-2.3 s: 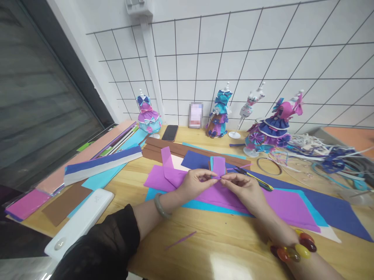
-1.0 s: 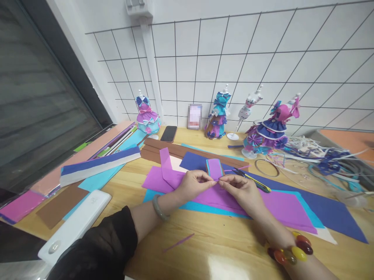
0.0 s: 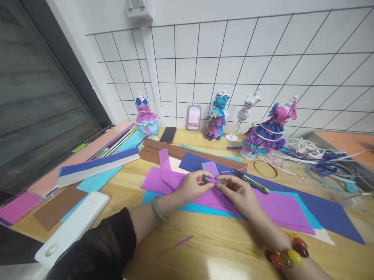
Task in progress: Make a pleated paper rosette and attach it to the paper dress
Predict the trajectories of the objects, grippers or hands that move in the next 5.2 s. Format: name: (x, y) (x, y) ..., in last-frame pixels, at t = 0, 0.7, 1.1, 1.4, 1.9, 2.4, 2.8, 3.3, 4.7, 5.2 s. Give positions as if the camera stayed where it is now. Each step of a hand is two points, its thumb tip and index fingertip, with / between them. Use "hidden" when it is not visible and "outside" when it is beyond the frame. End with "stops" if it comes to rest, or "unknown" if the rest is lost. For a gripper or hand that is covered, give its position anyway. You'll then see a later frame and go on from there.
stack of small colored paper strips, purple on top: (211, 172) (213, 172) (214, 173) (214, 172) (215, 172) (215, 171) (214, 171) (214, 174) (217, 179) (215, 178)

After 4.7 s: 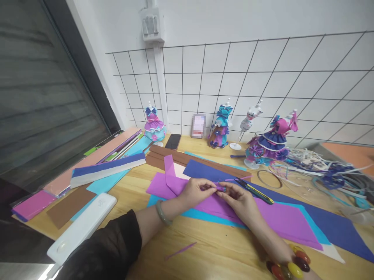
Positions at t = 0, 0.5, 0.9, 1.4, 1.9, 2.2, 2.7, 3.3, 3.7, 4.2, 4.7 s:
stack of small colored paper strips, purple on top: (221, 187) (219, 185) (219, 181) (214, 186) (211, 191) (210, 193) (219, 181) stops
left hand: (217, 189)/(218, 189) (218, 191)/(219, 187) (218, 191)/(219, 188) (216, 187)/(215, 175) (215, 188)/(212, 172) (214, 185)/(212, 173) (215, 187)/(214, 177) (219, 192)/(219, 190) (218, 192)/(217, 190) (218, 191)/(216, 190) (218, 191)/(218, 187)
right hand: (220, 193)/(219, 186) (221, 192)/(219, 189) (221, 192)/(219, 189) (218, 198)/(214, 197) (215, 202)/(211, 202) (214, 204)/(211, 204) (222, 194)/(220, 191) (222, 194)/(220, 189) (223, 193)/(221, 190) (222, 192)/(222, 191) (223, 192)/(223, 187)

